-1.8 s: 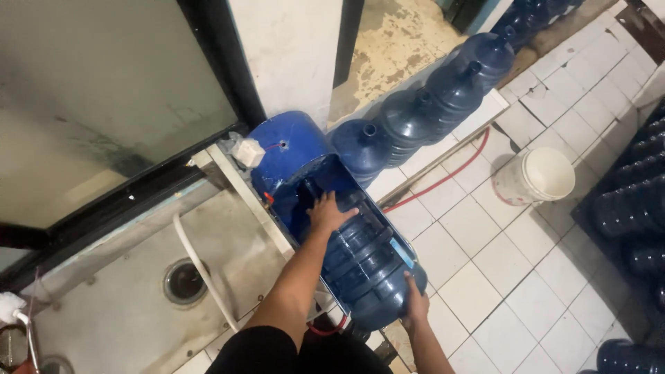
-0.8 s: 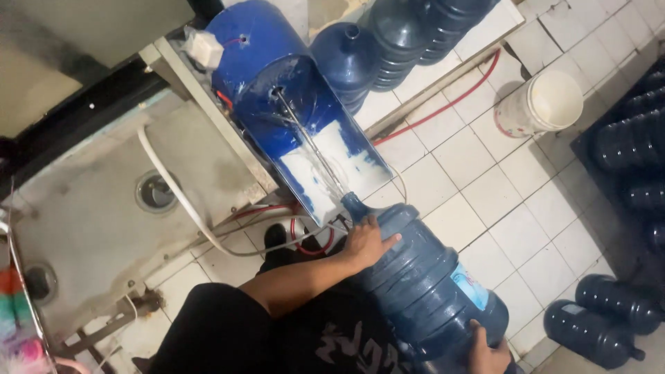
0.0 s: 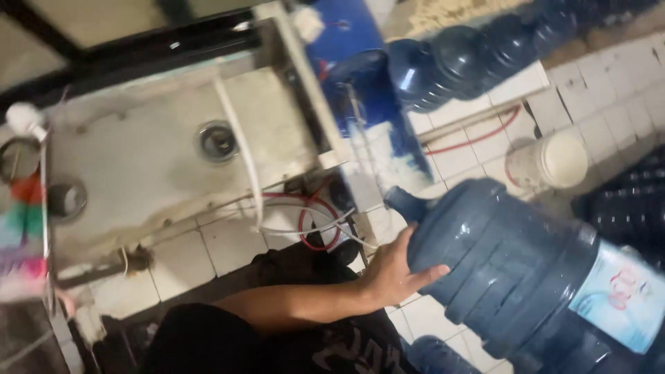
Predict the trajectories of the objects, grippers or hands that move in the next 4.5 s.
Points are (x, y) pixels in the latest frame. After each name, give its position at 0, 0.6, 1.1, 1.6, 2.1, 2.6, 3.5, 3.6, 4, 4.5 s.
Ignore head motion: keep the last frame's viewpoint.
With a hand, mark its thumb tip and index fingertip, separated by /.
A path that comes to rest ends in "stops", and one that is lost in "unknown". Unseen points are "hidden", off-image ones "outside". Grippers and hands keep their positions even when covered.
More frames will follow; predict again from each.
large blue water jug: (535, 275) (92, 265) (3, 346) outside outside (141, 257) (265, 100) (266, 100) (236, 97) (169, 82)
left hand: (443, 272)/(415, 224) (94, 317)/(132, 283) outside/(79, 349) (100, 373)/(114, 336) (99, 354)/(120, 314) (101, 319)/(124, 284) (162, 122)/(161, 111) (169, 120)/(163, 108) (170, 124)/(179, 116) (163, 151)/(185, 153)
right hand: (568, 312)/(614, 294) outside outside outside outside (126, 273)/(77, 214) (382, 112)/(382, 94) (379, 118)/(378, 102) (301, 99)/(313, 74) (122, 68)/(117, 20)

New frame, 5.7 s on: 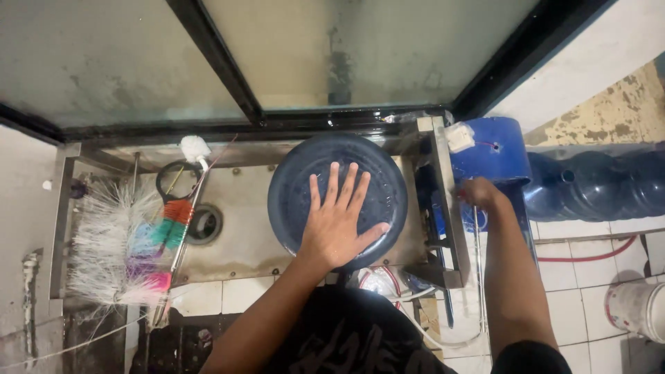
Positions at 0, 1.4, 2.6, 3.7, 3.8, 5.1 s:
large blue water jug: (338, 201) (330, 221) (321, 210) (314, 205) (314, 205) (340, 214)
left hand: (384, 227)/(362, 172) (360, 279)/(374, 213) (299, 234)/(308, 169) (335, 207)/(324, 155) (335, 206)/(323, 154) (396, 284)/(412, 256)
right hand: (456, 186)/(450, 190) (379, 241)/(393, 214) (374, 239)/(390, 227) (398, 227)/(404, 226) (394, 227)/(399, 225) (429, 208)/(438, 199)

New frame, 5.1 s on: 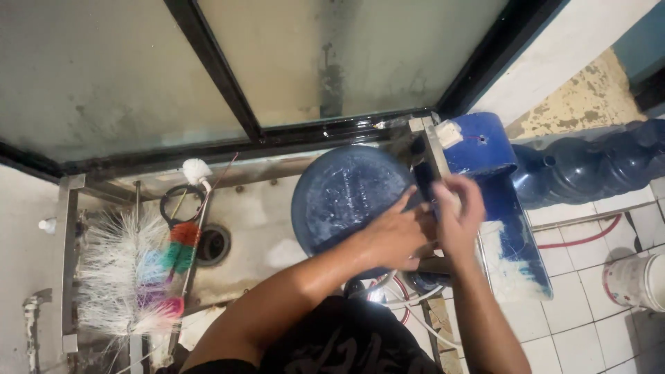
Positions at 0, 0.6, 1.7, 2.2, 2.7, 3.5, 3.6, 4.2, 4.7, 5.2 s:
large blue water jug: (355, 208) (349, 200) (355, 200) (353, 195) (351, 207) (349, 196) (358, 197) (349, 200) (358, 201) (365, 198)
left hand: (417, 265)/(428, 238) (343, 172)/(314, 131) (353, 202)/(326, 149) (375, 178)/(366, 126) (413, 247)/(416, 231) (378, 156)/(342, 116) (405, 160)/(376, 129) (440, 234)/(420, 231) (446, 252)/(423, 249) (444, 255)/(427, 250)
right hand: (440, 190)/(446, 181) (369, 258)/(393, 212) (376, 257)/(386, 221) (393, 187)/(416, 152) (447, 184)/(471, 161) (379, 266)/(404, 230) (405, 254)/(422, 226) (437, 228)/(440, 217) (460, 187)/(457, 196) (465, 161)/(463, 167)

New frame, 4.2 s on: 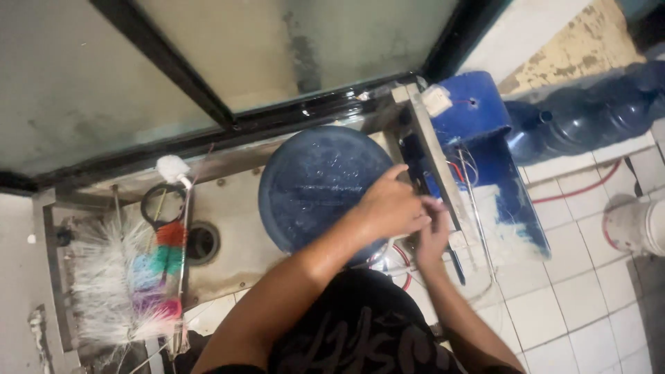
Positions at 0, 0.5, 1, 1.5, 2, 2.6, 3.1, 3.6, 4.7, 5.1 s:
large blue water jug: (327, 195) (337, 196) (344, 191) (332, 196) (297, 221) (310, 284) (332, 337) (343, 353) outside outside
left hand: (427, 222)/(406, 220) (434, 242)/(410, 239) (432, 245)/(414, 241) (262, 211)/(269, 189) (200, 244)/(226, 193) (225, 282)/(260, 233) (250, 339)/(285, 282) (262, 361)/(293, 298) outside outside
right hand: (425, 213)/(428, 199) (450, 159)/(448, 168) (453, 131)/(451, 138) (402, 197)/(386, 172) (384, 267)/(383, 223) (376, 359)/(394, 299) outside/(416, 350) outside/(425, 361) outside unknown

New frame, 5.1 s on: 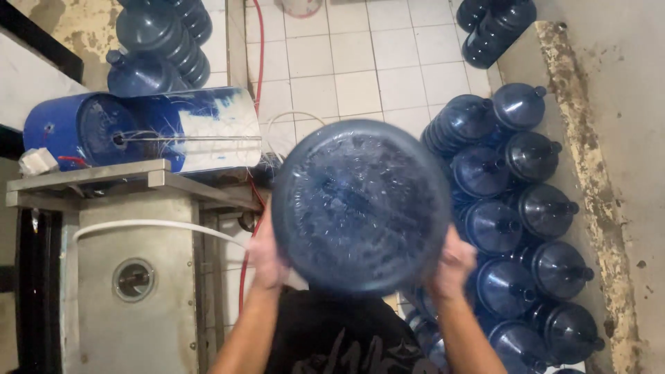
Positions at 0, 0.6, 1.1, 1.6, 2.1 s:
large blue water jug: (362, 208) (392, 216) (385, 193) (379, 175) (393, 143)
left hand: (244, 236)/(281, 180) (270, 189)/(296, 166) (242, 145)/(268, 114) (298, 136)/(309, 123) (317, 101)/(332, 96)

